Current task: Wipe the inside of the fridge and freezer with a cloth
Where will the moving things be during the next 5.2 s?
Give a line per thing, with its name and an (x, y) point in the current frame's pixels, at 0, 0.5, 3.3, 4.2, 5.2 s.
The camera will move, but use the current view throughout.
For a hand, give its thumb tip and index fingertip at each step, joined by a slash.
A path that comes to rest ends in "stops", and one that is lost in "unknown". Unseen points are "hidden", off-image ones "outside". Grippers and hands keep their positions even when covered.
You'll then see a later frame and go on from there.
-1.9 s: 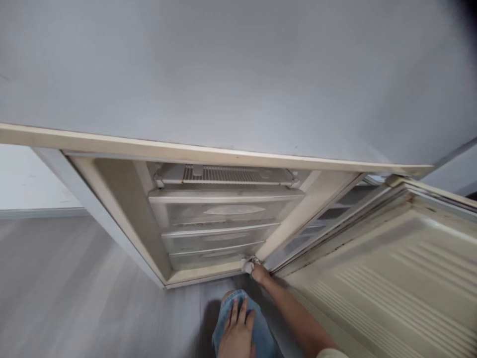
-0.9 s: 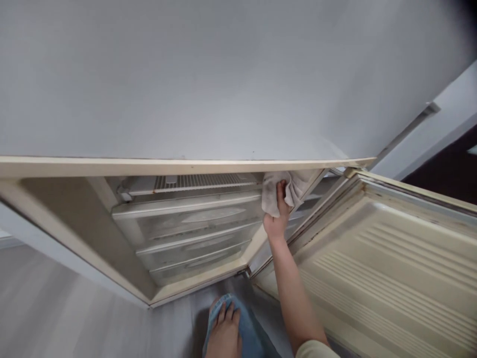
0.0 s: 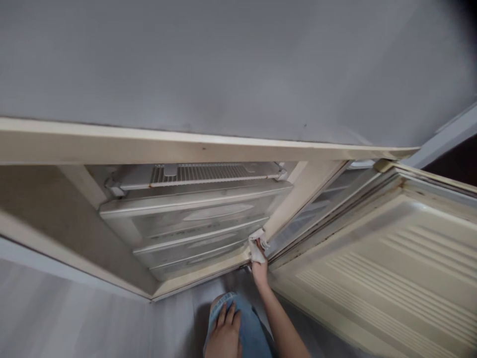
white cleaning cloth: (257, 245) (253, 253) (429, 158) outside outside
left hand: (233, 346)/(240, 313) (210, 326)/(222, 301) unknown
right hand: (253, 252)/(251, 240) (250, 254)/(245, 250) (409, 159)/(408, 154) outside unknown

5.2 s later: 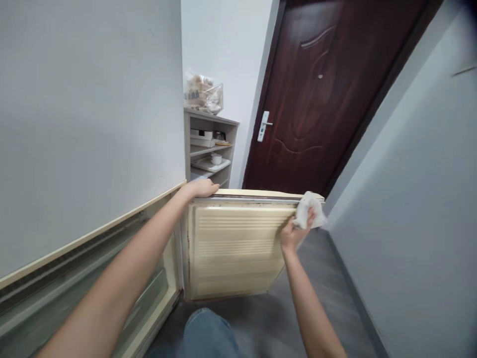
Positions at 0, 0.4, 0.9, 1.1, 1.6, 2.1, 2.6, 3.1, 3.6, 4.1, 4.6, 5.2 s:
white cleaning cloth: (240, 199) (229, 206) (222, 208) (262, 207) (309, 205) (196, 224) (294, 222) (199, 238) (283, 234) (218, 244) (214, 212) (199, 270)

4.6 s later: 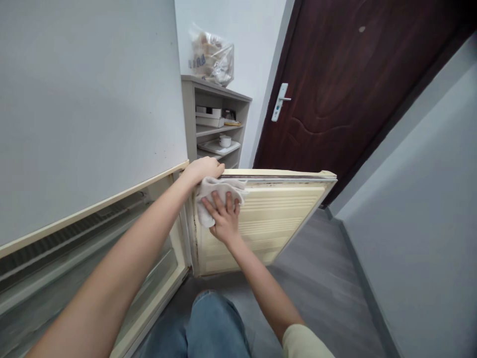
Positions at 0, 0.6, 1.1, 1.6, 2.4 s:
white cleaning cloth: (219, 196) (205, 252) (306, 219) (202, 236) (286, 232)
right hand: (210, 219)/(203, 201) (210, 263)/(199, 250) (287, 221)/(303, 216) (195, 252)/(196, 234) (267, 234)/(283, 228)

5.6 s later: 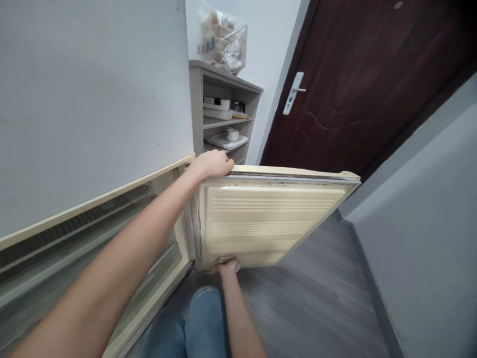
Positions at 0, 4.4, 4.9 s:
white cleaning cloth: (227, 263) hidden (280, 231)

